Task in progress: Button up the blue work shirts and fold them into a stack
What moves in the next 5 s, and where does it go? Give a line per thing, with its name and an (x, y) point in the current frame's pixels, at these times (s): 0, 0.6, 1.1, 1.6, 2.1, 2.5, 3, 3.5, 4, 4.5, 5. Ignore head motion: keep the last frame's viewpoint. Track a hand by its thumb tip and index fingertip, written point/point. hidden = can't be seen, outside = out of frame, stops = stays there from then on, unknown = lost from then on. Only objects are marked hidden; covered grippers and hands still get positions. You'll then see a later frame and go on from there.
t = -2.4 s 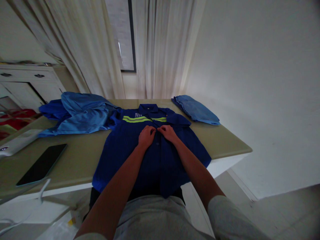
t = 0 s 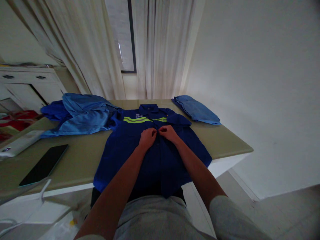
left hand: (155, 133)/(157, 133) (154, 133)/(156, 130) (155, 133)/(157, 131) (156, 133)/(156, 134) (156, 130)/(157, 127) (155, 128)/(155, 129) (156, 140)/(158, 137) (156, 138)/(161, 137) (157, 137)/(161, 137) (156, 138)/(161, 138) (155, 140)/(158, 139)
right hand: (159, 133)/(158, 132) (158, 134)/(157, 133) (158, 131)/(157, 132) (158, 130)/(157, 131) (156, 139)/(159, 136) (162, 133)/(161, 135) (160, 134)/(159, 135) (162, 135)/(160, 136) (163, 135)/(159, 137) (162, 135)/(159, 138) (157, 135)/(159, 139)

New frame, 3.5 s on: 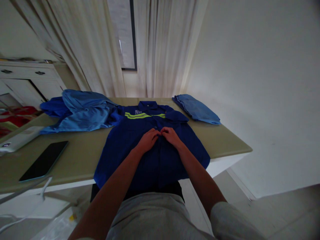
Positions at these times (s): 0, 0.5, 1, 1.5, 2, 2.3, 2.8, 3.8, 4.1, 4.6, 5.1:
left hand: (157, 137)/(161, 135) (157, 135)/(162, 136) (156, 136)/(161, 136) (155, 138)/(158, 137) (155, 139)/(158, 137) (155, 138)/(158, 136) (155, 140)/(158, 139) (154, 141)/(156, 141) (155, 141)/(156, 141) (156, 140)/(155, 138) (155, 130)/(155, 130)
right hand: (162, 134)/(160, 135) (163, 133)/(159, 136) (162, 133)/(159, 136) (157, 134)/(159, 137) (160, 135)/(159, 137) (160, 136)/(159, 136) (160, 138)/(159, 138) (159, 140)/(158, 140) (158, 140)/(158, 139) (158, 136)/(157, 137) (158, 127)/(157, 128)

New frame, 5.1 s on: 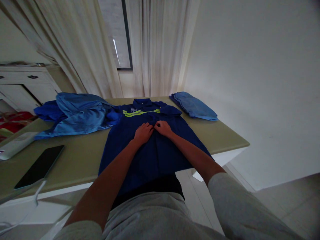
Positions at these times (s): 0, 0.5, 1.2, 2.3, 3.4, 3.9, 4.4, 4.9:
dark blue work shirt with reflective stripe: (151, 138) (152, 130) stops
left hand: (153, 130)/(153, 130) (150, 131)/(151, 126) (156, 139)/(157, 138) (159, 137)/(161, 133) (159, 137)/(159, 138) (159, 138)/(159, 139) (158, 141)/(161, 135) (158, 142)/(160, 139)
right hand: (155, 127)/(155, 128) (156, 134)/(156, 132) (160, 136)/(160, 136) (161, 134)/(160, 135) (161, 135)/(162, 136) (161, 137)/(161, 136) stops

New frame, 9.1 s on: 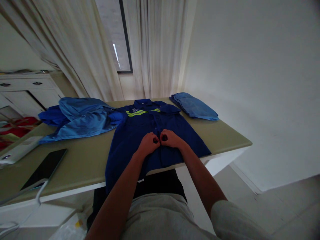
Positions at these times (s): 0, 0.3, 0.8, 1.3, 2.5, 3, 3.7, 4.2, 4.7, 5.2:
dark blue work shirt with reflective stripe: (153, 133) (153, 133) (154, 133) (153, 133) (152, 134) (153, 142) (155, 146) (154, 140) (148, 130) (149, 127)
left hand: (158, 142)/(158, 142) (158, 141)/(159, 141) (159, 139)/(159, 140) (158, 141)/(158, 140) (160, 145)/(161, 139) (156, 155)/(160, 155) (150, 117)/(148, 121) (154, 116)/(151, 112) (150, 116)/(149, 112) (150, 117)/(149, 113)
right hand: (162, 142)/(161, 141) (161, 142)/(161, 141) (161, 141)/(161, 140) (160, 139)/(160, 139) (161, 138)/(158, 132) (166, 178)/(161, 155) (175, 182)/(163, 169) (165, 161)/(159, 154) (176, 101)/(175, 97) (181, 95)/(183, 94)

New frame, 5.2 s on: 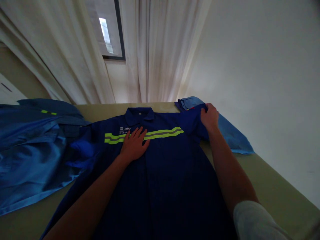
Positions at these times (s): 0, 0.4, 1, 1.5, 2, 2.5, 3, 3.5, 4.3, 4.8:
dark blue work shirt with reflective stripe: (147, 172) (144, 175) (147, 173) (145, 177) (143, 177) (145, 178) (144, 174) (142, 167) (142, 174) (142, 173)
left hand: (149, 140)/(147, 130) (148, 140)/(147, 130) (133, 132)/(136, 131) (92, 138)/(91, 143) (67, 125)/(58, 124) (101, 172)/(103, 150) (94, 156)/(104, 144) (135, 117)/(129, 112) (109, 127)/(115, 123) (99, 127)/(103, 125)
right hand: (200, 108)/(201, 105) (178, 130)/(179, 125) (154, 134)/(157, 124) (154, 134)/(156, 124) (154, 133)/(156, 124) (154, 134)/(157, 124) (154, 134)/(157, 124) (154, 134)/(157, 124) (170, 124)/(165, 122) (174, 125)/(172, 118)

